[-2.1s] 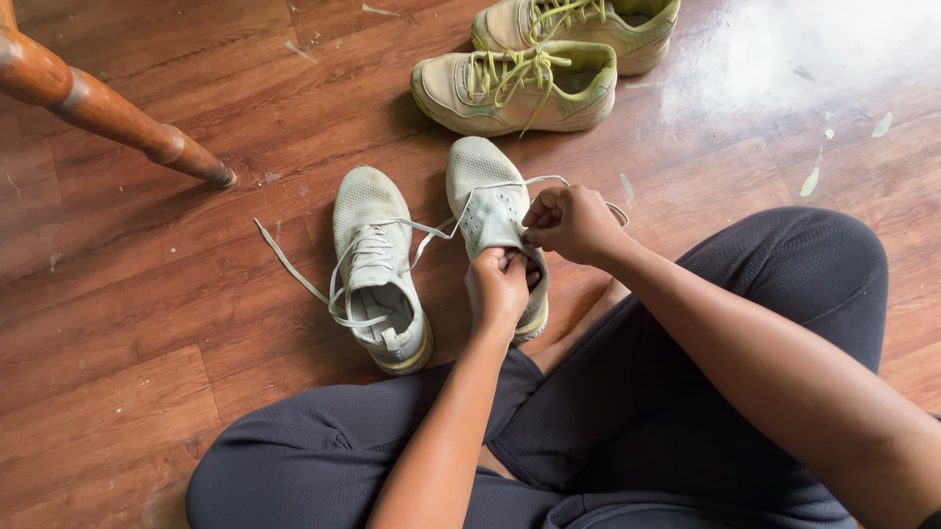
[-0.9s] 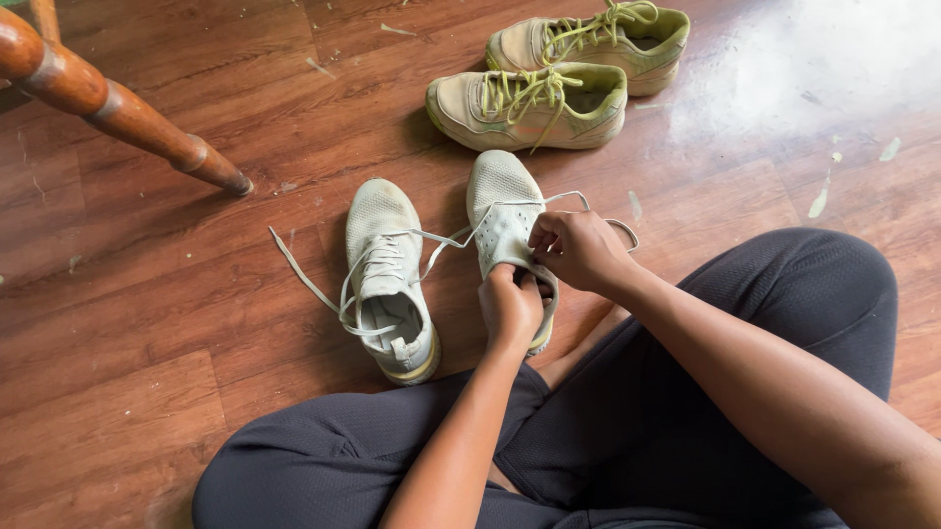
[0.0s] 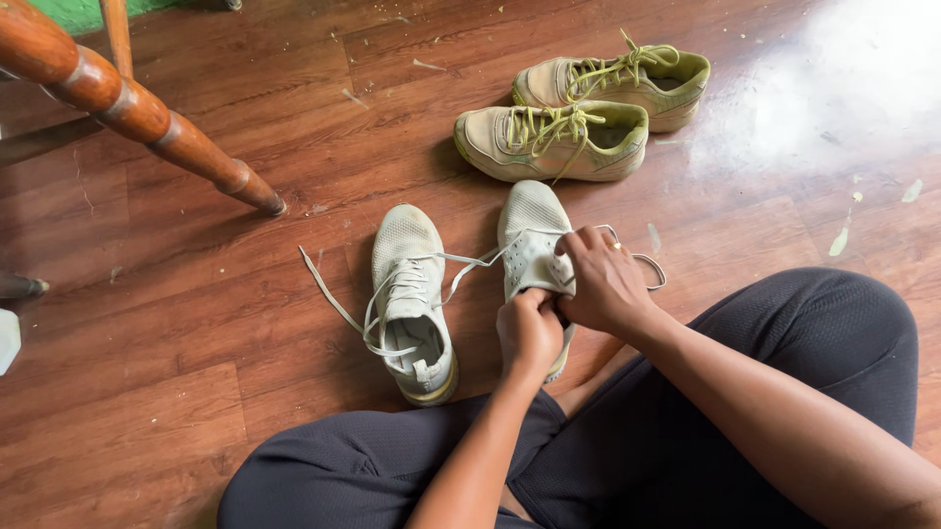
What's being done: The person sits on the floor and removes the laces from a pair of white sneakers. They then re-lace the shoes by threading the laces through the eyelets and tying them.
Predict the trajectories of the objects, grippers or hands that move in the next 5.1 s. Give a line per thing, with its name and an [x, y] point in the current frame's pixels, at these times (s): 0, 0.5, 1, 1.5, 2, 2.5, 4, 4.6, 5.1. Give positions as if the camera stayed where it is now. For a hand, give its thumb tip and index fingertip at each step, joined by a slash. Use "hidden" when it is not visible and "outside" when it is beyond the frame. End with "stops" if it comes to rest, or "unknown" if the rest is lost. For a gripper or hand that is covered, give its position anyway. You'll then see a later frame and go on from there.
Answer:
white shoelace: [532, 250] [506, 308] [406, 309] [483, 292] [474, 296] [406, 292] [385, 282] [330, 280] [424, 307]
left hand: [546, 297]/[554, 292] [466, 326]/[475, 324] [261, 326]/[244, 304] [521, 297]/[505, 291] [443, 308]/[432, 314] [223, 320]/[221, 323] [299, 282]/[290, 294] [149, 315]/[163, 328] [346, 283]/[336, 295]
right hand: [558, 300]/[561, 250] [561, 289]/[574, 236] [563, 287]/[572, 236] [560, 290]/[572, 237] [567, 276]/[575, 234] [572, 279]/[571, 246] [571, 276]/[567, 243] [567, 276]/[567, 248] [568, 262]/[567, 259]

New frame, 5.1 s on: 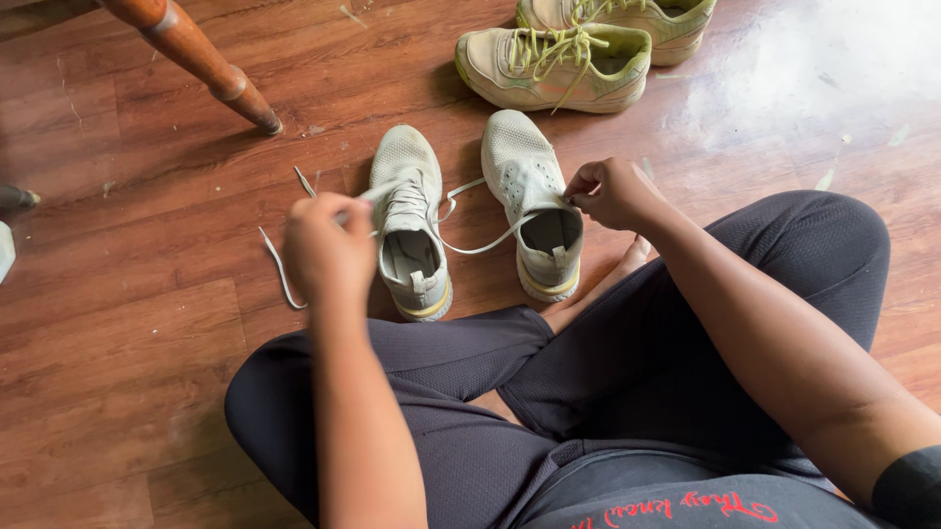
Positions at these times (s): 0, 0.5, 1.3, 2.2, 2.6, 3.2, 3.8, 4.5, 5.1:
white shoelace: [434, 231] [453, 223] [595, 189] [517, 240] [508, 258] [507, 227] [475, 203] [485, 238] [497, 248]
left hand: [360, 202]/[349, 215] [541, 218]/[548, 215] [542, 222]/[547, 218] [512, 244]/[504, 247] [482, 271]/[482, 267] [514, 223]/[501, 226] [398, 189]/[398, 186] [544, 250]/[529, 220] [525, 265]/[499, 236]
right hand: [572, 200]/[571, 197] [591, 178]/[585, 180] [671, 102]/[684, 93] [564, 224]/[558, 186] [560, 227]/[558, 187] [540, 232]/[524, 189] [541, 222]/[544, 207] [534, 254]/[503, 217] [528, 275]/[508, 261]

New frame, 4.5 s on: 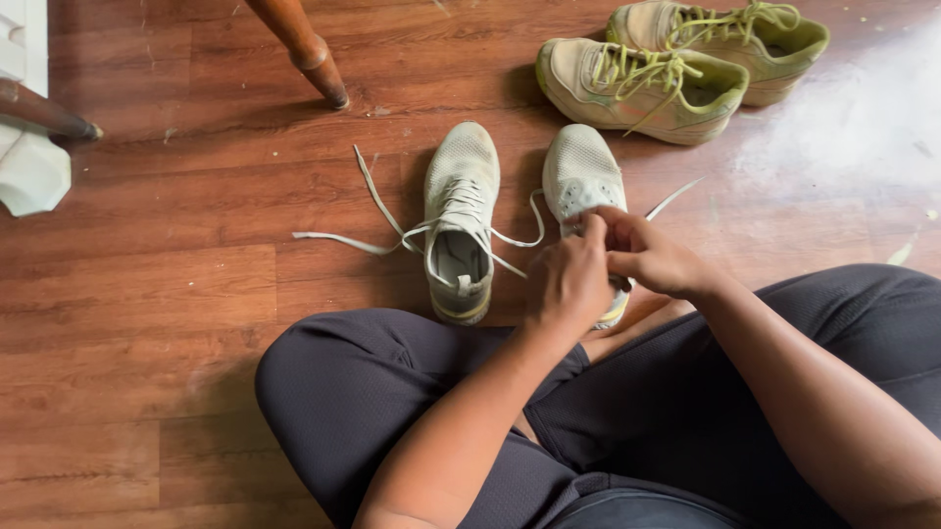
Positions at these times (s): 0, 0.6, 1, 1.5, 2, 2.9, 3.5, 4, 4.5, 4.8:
white sneaker: [460, 222] [460, 222] [460, 222] [460, 222] [483, 228] [492, 235] [493, 233] [492, 230] [488, 246] [490, 246]
white shoelace: [544, 242] [554, 256] [566, 286] [440, 237] [524, 258] [538, 255] [543, 265] [523, 276] [520, 286] [521, 287]
left hand: [603, 266]/[593, 232] [579, 277]/[559, 243] [564, 290]/[553, 257] [402, 235]/[387, 243] [475, 257]/[461, 252] [458, 222]/[459, 213] [468, 234]/[465, 221] [518, 266]/[505, 263] [504, 267]/[496, 265] [504, 266]/[496, 255]
right hand: [594, 269]/[566, 225] [582, 288]/[561, 270] [630, 252]/[616, 253] [507, 240]/[510, 205] [502, 214]/[489, 204] [513, 200]/[500, 203] [527, 219]/[516, 203] [534, 243]/[528, 231] [527, 257]/[517, 245] [528, 262]/[519, 254]

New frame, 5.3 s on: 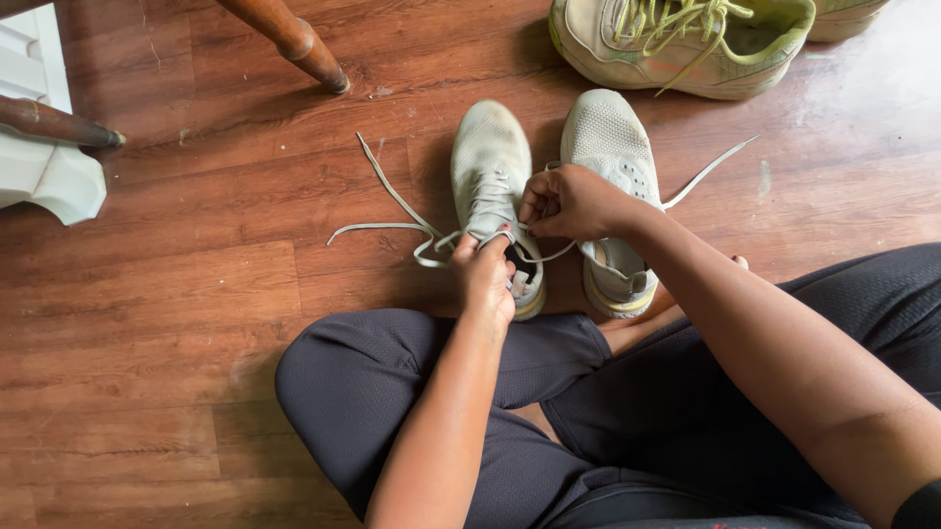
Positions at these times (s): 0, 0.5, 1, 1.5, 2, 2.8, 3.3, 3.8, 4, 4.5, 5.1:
white sneaker: [496, 207] [505, 191] [504, 189] [507, 190] [507, 191] [510, 197] [510, 199] [509, 196] [511, 195] [523, 184] [523, 184]
white shoelace: [532, 260] [529, 252] [532, 246] [530, 248] [516, 251] [534, 244] [535, 244] [536, 242] [538, 235] [542, 239] [585, 288]
left hand: [509, 234]/[502, 221] [511, 214]/[510, 206] [506, 210]/[505, 205] [509, 207]/[508, 212] [491, 241]/[482, 224] [508, 190]/[505, 193] [511, 190]/[510, 189] [505, 190]/[509, 188] [505, 190]/[508, 180] [495, 206]/[488, 180] [597, 283]/[594, 264]
right hand: [534, 234]/[528, 220] [535, 230]/[532, 214] [535, 227]/[532, 211] [523, 230]/[522, 189] [527, 210]/[529, 195] [538, 189]/[537, 199] [537, 184]/[534, 197] [537, 185]/[534, 198] [539, 185]/[537, 194] [646, 99]/[639, 88] [686, 180]/[681, 149]

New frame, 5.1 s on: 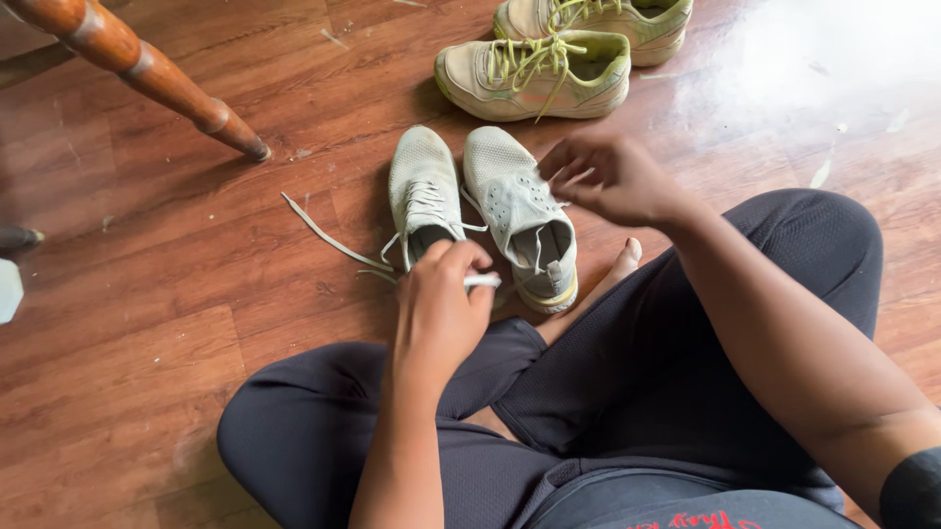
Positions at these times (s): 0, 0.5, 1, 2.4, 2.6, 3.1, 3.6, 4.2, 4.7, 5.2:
white shoelace: [485, 279] [509, 184] [419, 259] [548, 234] [519, 254] [547, 237] [546, 274] [552, 282] [559, 284] [561, 287]
left hand: [493, 273]/[487, 258] [450, 255]/[451, 257] [200, 255]/[238, 263] [509, 250]/[507, 257] [464, 232]/[467, 243] [540, 243]/[542, 220] [541, 236]/[533, 243] [541, 230]/[535, 235] [542, 228]/[536, 224] [527, 222]/[527, 224]
right hand: [547, 190]/[539, 169] [601, 130]/[593, 139] [575, 268]/[575, 263] [599, 222]/[603, 214] [567, 270]/[569, 261] [591, 197]/[579, 164] [561, 219]/[551, 197] [558, 219]/[545, 200] stops

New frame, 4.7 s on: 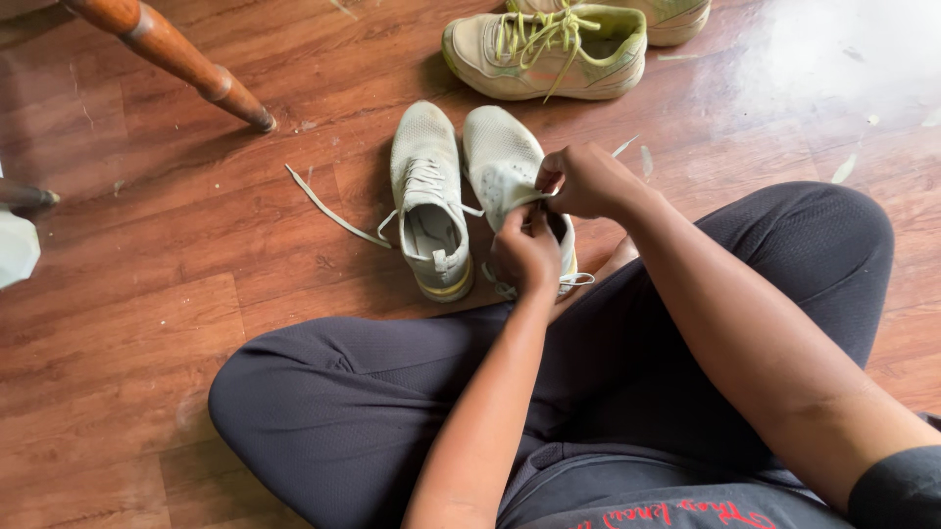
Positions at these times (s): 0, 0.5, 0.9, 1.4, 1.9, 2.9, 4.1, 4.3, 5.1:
white sneaker: [519, 198] [524, 197] [528, 198] [522, 201] [520, 203] [520, 202] [537, 192] [539, 188] [529, 189]
white shoelace: [556, 267] [558, 272] [559, 276] [557, 279] [555, 277] [562, 269] [555, 158] [588, 126] [536, 214]
left hand: [540, 211]/[535, 207] [526, 204]/[526, 207] [523, 207]/[526, 209] [530, 205]/[533, 203] [526, 205]/[526, 200] [532, 212]/[533, 205] [542, 200]/[538, 179] [544, 199]/[541, 179] [544, 188]/[545, 147]
right hand: [551, 205]/[542, 186] [553, 207]/[543, 187] [550, 209]/[539, 189] [552, 211]/[537, 190] [551, 211]/[533, 188] [535, 196]/[530, 186] [570, 106]/[567, 108] [693, 9]/outside [532, 185]/[525, 184]

